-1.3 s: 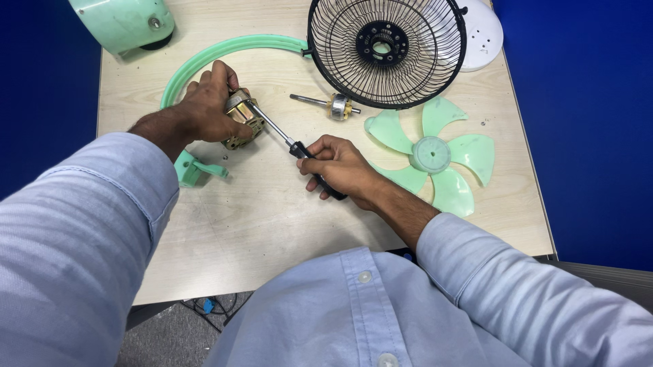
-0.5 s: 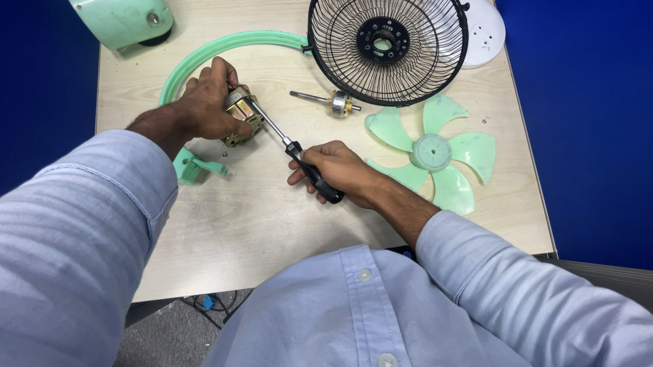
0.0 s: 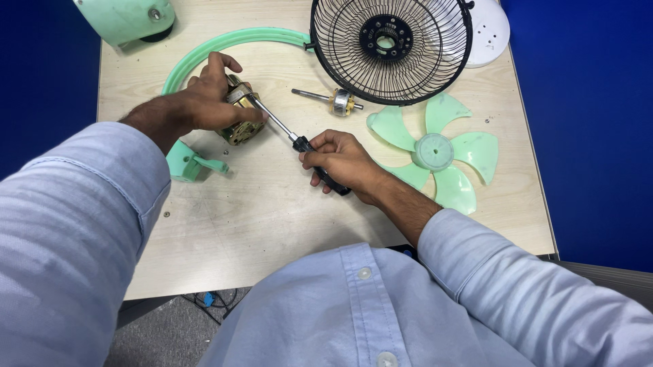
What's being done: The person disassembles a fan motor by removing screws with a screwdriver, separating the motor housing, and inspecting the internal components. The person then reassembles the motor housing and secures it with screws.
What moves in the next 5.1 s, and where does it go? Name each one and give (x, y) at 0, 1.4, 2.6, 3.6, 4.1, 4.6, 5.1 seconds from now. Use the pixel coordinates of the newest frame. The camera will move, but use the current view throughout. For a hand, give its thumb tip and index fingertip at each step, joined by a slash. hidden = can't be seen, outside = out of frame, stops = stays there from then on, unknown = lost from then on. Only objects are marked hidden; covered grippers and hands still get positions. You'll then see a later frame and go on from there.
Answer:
brass-colored fan motor: (241, 112) (243, 133) (241, 132) (244, 135) stops
black-handled screwdriver: (301, 144) (316, 148) (316, 143) (316, 151) (319, 149) stops
left hand: (257, 117)/(230, 73) (243, 97)/(243, 102) (241, 97)/(239, 103) (247, 98)/(244, 102) (248, 102)/(245, 106) (246, 98)/(244, 103) (250, 105)/(248, 107)
right hand: (302, 158)/(305, 155) (315, 159)/(314, 162) (318, 157)/(321, 145) (314, 163)/(323, 159) (311, 162)/(332, 172) (321, 153)/(326, 161) (320, 158)/(330, 156)

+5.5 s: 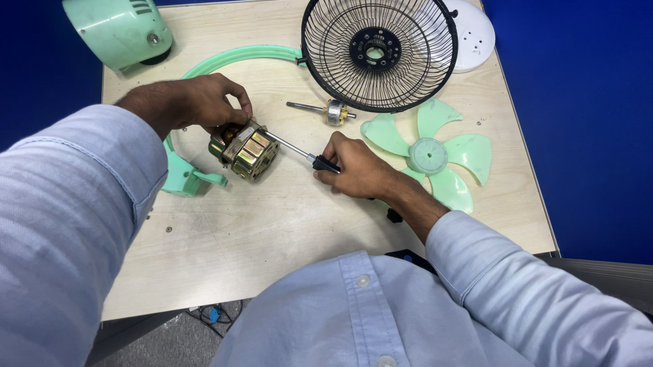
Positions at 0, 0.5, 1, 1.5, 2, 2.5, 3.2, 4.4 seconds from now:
left hand: (248, 119)/(246, 120) (247, 120)/(246, 122) (251, 120)/(249, 122) (250, 121)/(249, 124) (248, 119)/(249, 122) (249, 119)/(249, 123) (253, 114)/(253, 118) (258, 160)/(240, 108)
right hand: (318, 174)/(328, 165) (314, 180)/(328, 169) (317, 186)/(334, 179) (312, 186)/(329, 180) (311, 183)/(326, 174) (313, 185)/(325, 177) (312, 183)/(320, 186) (307, 168)/(315, 171)

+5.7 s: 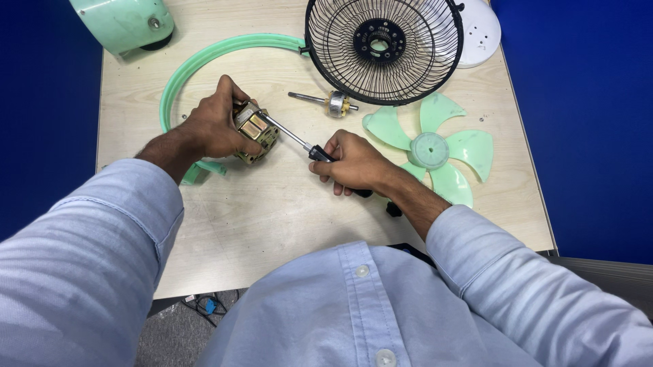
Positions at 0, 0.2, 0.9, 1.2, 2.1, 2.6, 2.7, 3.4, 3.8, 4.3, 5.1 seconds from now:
right hand: (318, 167)/(330, 159) (314, 159)/(317, 172) (320, 155)/(323, 164) (317, 160)/(322, 171) (317, 160)/(320, 171) (317, 160)/(321, 169) (318, 161)/(323, 168) (321, 154)/(312, 169) (317, 160)/(320, 166) (318, 165)/(322, 158) (316, 169)/(328, 159)

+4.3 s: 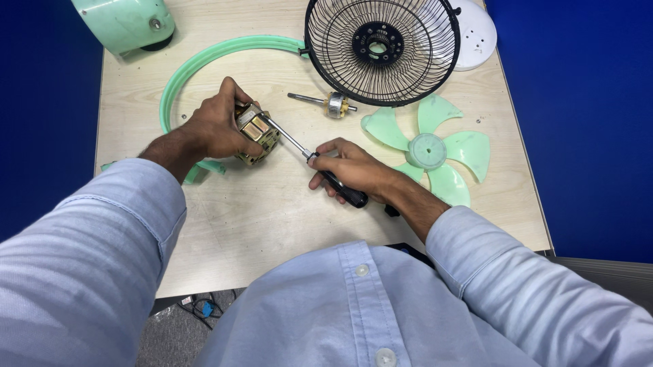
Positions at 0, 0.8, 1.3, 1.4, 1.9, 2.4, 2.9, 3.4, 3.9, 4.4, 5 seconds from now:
right hand: (318, 164)/(322, 157) (317, 169)/(328, 159) (318, 170)/(331, 163) (317, 164)/(322, 171) (314, 171)/(320, 175) (317, 166)/(320, 178) (316, 168)/(329, 166) (315, 169)/(328, 168) (320, 169)/(333, 168) (323, 159)/(324, 171) (316, 168)/(323, 164)

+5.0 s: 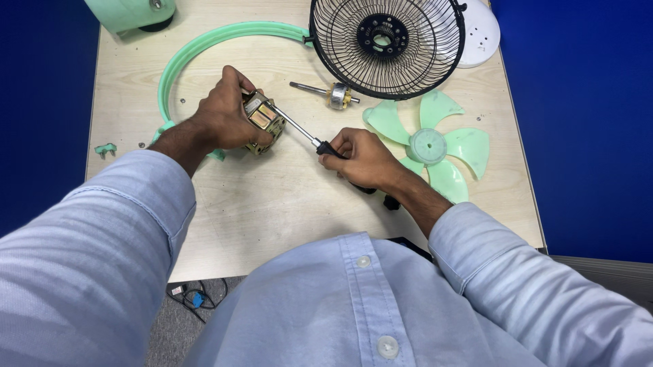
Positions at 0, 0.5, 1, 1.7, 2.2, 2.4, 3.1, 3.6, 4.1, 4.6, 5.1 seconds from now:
brass-colored fan motor: (259, 121) (260, 122) (259, 122) (258, 125) (248, 110) stops
black-handled screwdriver: (324, 148) (326, 147) (326, 149) (323, 153) (306, 141) (309, 140) (308, 144) stops
left hand: (270, 142)/(248, 92) (271, 144)/(249, 92) (269, 144)/(249, 93) (265, 146)/(251, 93) (253, 130)/(235, 75) (255, 131)/(236, 73) (259, 130)/(236, 74) (259, 131)/(236, 76) (260, 130)/(239, 79) stops
right hand: (319, 159)/(326, 155) (323, 154)/(327, 163) (329, 154)/(327, 164) (322, 159)/(323, 166) (323, 141)/(311, 164) (312, 156)/(318, 151) (309, 149)/(314, 158) (307, 146)/(313, 154) (311, 146)/(322, 143) (307, 153)/(314, 155) (308, 151)/(315, 150)

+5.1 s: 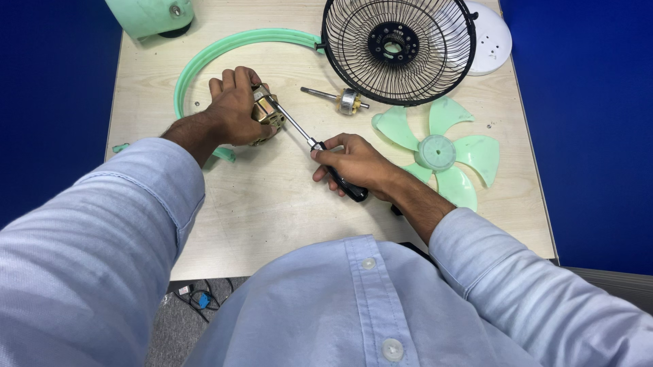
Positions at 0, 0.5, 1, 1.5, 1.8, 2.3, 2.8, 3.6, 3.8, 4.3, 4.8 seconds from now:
black-handled screwdriver: (318, 149) (321, 150) (343, 143) stops
long metal screw: hidden hidden hidden (268, 95) (282, 114) (278, 116) (275, 124) (311, 145) stops
left hand: (271, 134)/(254, 83) (270, 135)/(251, 81) (279, 102)/(252, 86) (261, 82)/(260, 92) (273, 96)/(244, 98) (260, 67)/(239, 70) (208, 86)/(192, 84) (233, 133)/(225, 134) (228, 132)/(224, 134) (229, 83)/(206, 100) (269, 93)/(252, 114)
right hand: (317, 155)/(324, 154) (322, 156)/(323, 164) (338, 157)/(345, 157) (337, 154)/(352, 133) (285, 121)/(291, 119) (281, 125)/(285, 126) (278, 131)/(290, 141) (313, 155)/(321, 157) (316, 158)/(322, 162) (349, 126)/(356, 103) (343, 116)/(352, 98)

